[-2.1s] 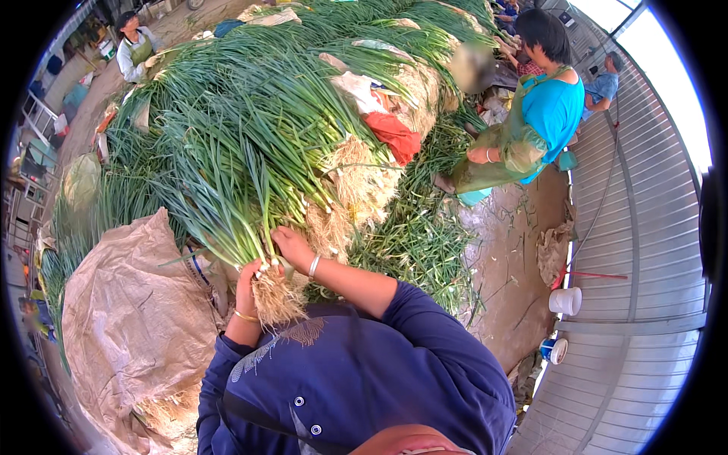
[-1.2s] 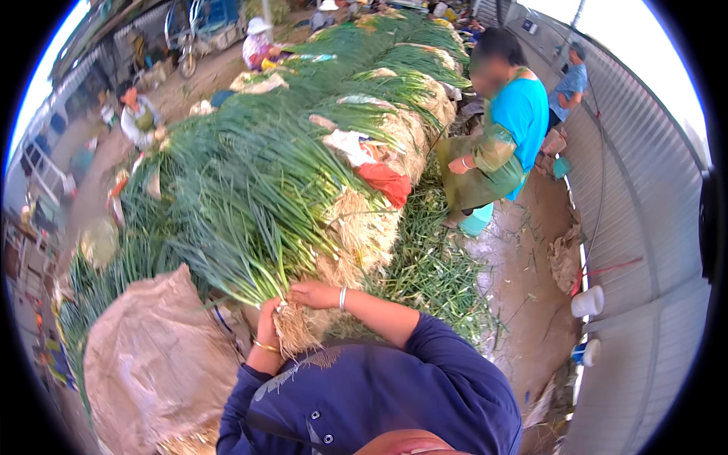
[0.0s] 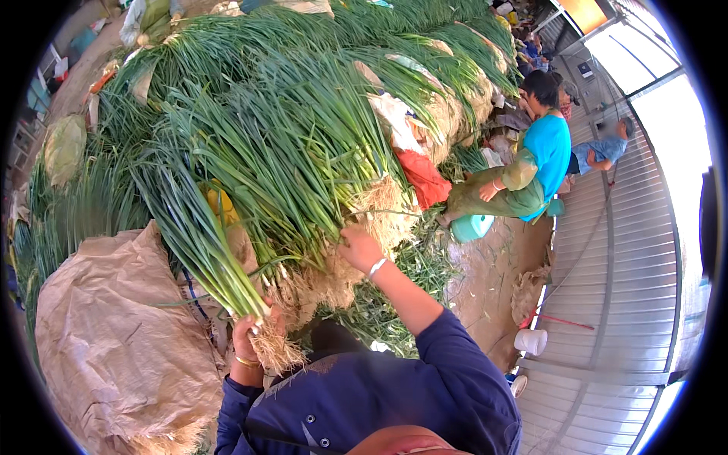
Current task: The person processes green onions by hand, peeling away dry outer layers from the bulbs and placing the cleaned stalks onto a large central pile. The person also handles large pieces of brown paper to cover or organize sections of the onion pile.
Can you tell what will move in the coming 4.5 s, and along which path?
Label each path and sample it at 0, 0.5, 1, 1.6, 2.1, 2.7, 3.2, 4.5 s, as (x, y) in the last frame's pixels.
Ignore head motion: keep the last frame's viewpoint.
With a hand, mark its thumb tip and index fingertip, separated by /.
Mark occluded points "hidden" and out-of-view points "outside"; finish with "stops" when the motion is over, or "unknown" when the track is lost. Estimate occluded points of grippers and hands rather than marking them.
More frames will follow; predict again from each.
large bunch of green onions: (216, 262) (240, 267) (235, 276) (244, 285) (262, 273) (264, 281) (268, 293) (242, 296)
left hand: (248, 318)/(267, 302) (282, 306)/(291, 302) (269, 307)/(290, 301) (277, 318)/(285, 314) (289, 314)/(294, 307) (259, 333)/(297, 323) (266, 337)/(298, 327) (256, 331)/(282, 312)
right hand: (339, 245)/(346, 236) (293, 280)/(298, 279) (374, 301)/(371, 297) (311, 300)/(307, 299) (345, 305)/(347, 308) (297, 266)/(284, 270) (320, 279)/(314, 289) (340, 249)/(345, 243)

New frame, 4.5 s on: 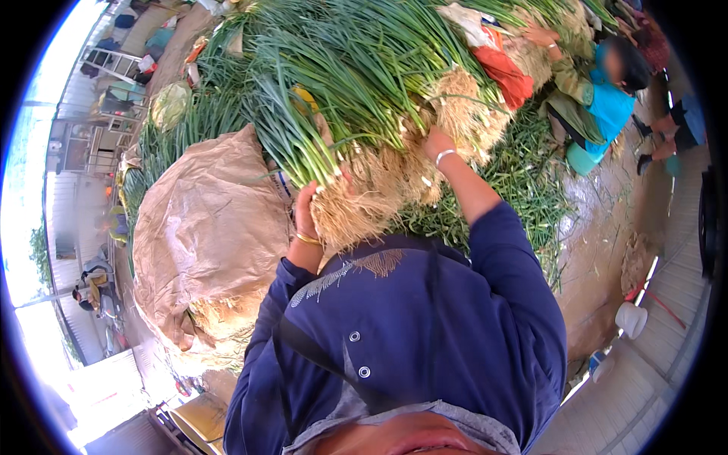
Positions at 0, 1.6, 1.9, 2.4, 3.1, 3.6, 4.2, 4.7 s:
large bunch of green onions: (303, 150) (304, 163) (310, 164) (300, 172) (242, 192) (96, 250) (169, 271) (169, 264)
left hand: (311, 181)/(341, 171) (358, 186)/(367, 182) (358, 181)/(375, 181) (353, 185)/(363, 184) (310, 174)/(328, 176) (106, 238)/(101, 215) (195, 311)/(200, 305) (192, 309)/(180, 314)
right hand: (423, 140)/(430, 135) (359, 148)/(371, 148) (433, 140)/(434, 135) (385, 163)/(385, 174) (388, 151)/(384, 144) (478, 224)/(482, 220) (437, 207)/(439, 200) (355, 169)/(388, 148)

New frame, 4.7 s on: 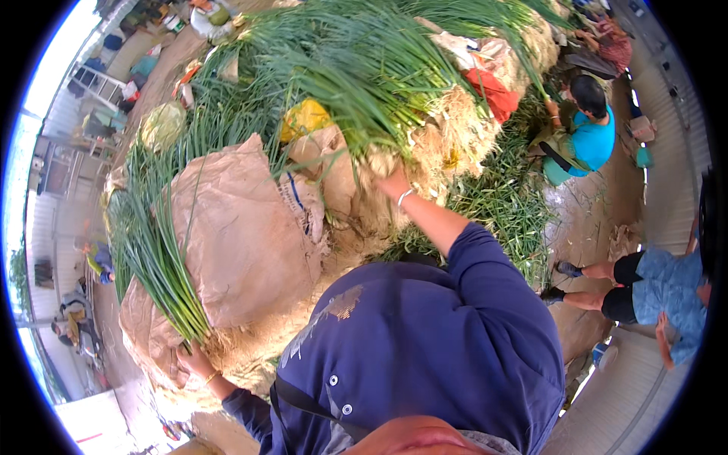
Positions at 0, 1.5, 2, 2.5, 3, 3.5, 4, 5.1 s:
large bunch of green onions: (171, 284) (188, 262) stops
small bunch of green onions: hidden (390, 99) (388, 139) (384, 135) (388, 147) (297, 75) (349, 140) (358, 165)
left hand: (191, 344)/(177, 350) (401, 170)/(404, 168) (410, 176)/(414, 170) (387, 176)/(399, 175) (396, 177)/(414, 192) (277, 79)/(291, 83) (378, 155)/(383, 160) (388, 199)/(387, 188)
right hand: (367, 181)/(394, 162) (426, 124)/(428, 111) (407, 145)/(398, 157) (411, 133)/(407, 139) (420, 165)/(425, 176) (508, 243)/(508, 240) (424, 147)/(430, 144) (418, 150)/(417, 147)

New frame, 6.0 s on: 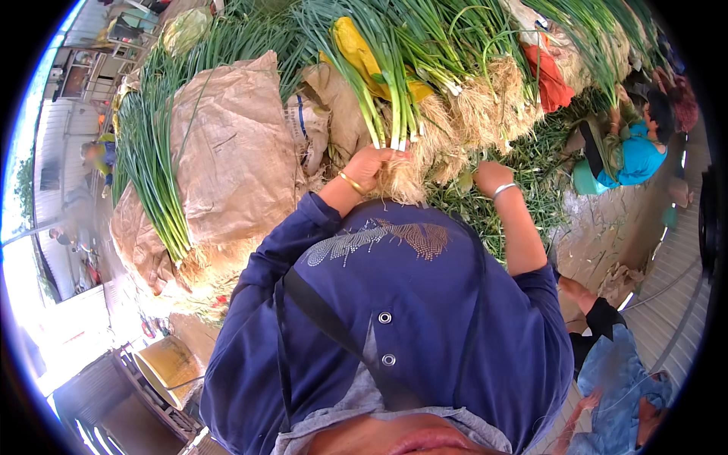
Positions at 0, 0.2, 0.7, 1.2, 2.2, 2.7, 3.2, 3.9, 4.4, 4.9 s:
small bunch of green onions: (384, 111) (388, 109) (385, 107) (375, 105) (383, 105) (389, 102) (384, 98) (360, 88) (315, 66) (321, 80)
left hand: (402, 153)/(407, 153) (396, 151)/(400, 153) (403, 149)/(408, 150) (393, 141)/(392, 143) (395, 132)/(404, 137) (403, 135)/(408, 140) (399, 131)/(407, 134) (394, 119)/(398, 124) (306, 103)/(340, 82) (339, 114)/(353, 108)
right hand: (462, 161)/(468, 157) (422, 124)/(428, 121) (398, 105)/(403, 120) (416, 148)/(420, 158) (456, 181)/(452, 188) (423, 147)/(428, 115) (429, 159)/(408, 151) (417, 128)/(405, 116) (474, 146)/(475, 124) (490, 52)/(484, 50)

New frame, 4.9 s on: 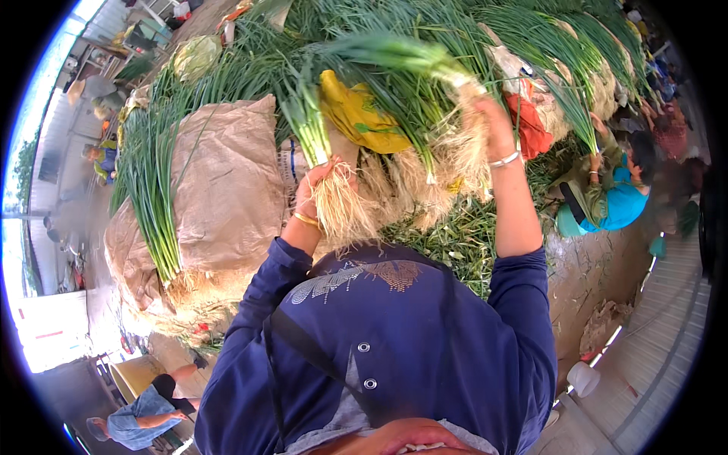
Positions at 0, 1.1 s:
small bunch of green onions: (313, 131) (345, 146)
handful of green onions: (432, 63) (407, 123)
left hand: (326, 164)/(338, 158) (383, 184)/(387, 186)
right hand: (468, 106)/(463, 105) (400, 171)/(403, 180)

